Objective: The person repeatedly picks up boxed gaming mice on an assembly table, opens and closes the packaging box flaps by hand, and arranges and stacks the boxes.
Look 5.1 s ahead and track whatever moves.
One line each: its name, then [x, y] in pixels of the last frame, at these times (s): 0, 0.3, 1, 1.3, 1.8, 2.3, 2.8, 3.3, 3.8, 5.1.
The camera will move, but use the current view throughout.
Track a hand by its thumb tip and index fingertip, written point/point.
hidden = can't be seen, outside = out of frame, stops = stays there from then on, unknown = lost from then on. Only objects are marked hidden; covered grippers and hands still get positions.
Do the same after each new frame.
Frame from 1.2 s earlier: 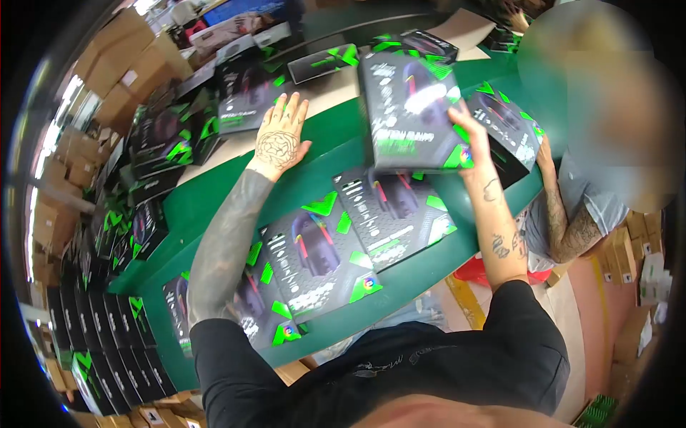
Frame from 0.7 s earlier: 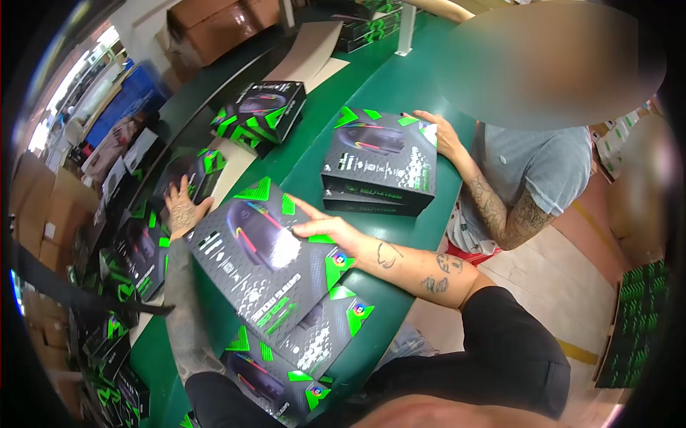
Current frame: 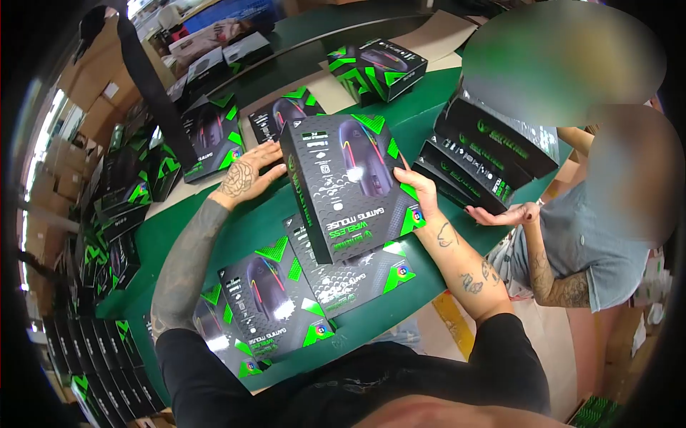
black and green gaming mouse box: [354, 187] [353, 187] [355, 182] [241, 213] [175, 383] hidden hidden hidden hidden hidden
black and green gaming mouse box: [285, 114] [284, 119] [268, 117] [162, 244] [184, 396] hidden hidden [78, 398] [80, 401] hidden
black and green gaming mouse box: [356, 270] [356, 270] [356, 270] [356, 270] [356, 270] [356, 270] [356, 270] [356, 270] [356, 270] [315, 278]
left hand: [282, 170]/[283, 151] [284, 154]/[275, 147] [239, 144]/[225, 134] [177, 304]/[159, 276] outside/[171, 391] unknown
right hand: [396, 172]/[380, 147] [395, 173]/[380, 144] [404, 174]/[386, 147] [296, 207]/[279, 199] [180, 371]/[167, 326] [189, 371]/[168, 321] [286, 277]/[280, 255] [311, 261]/[308, 245] [313, 262]/[309, 249] [352, 308]/[346, 252]

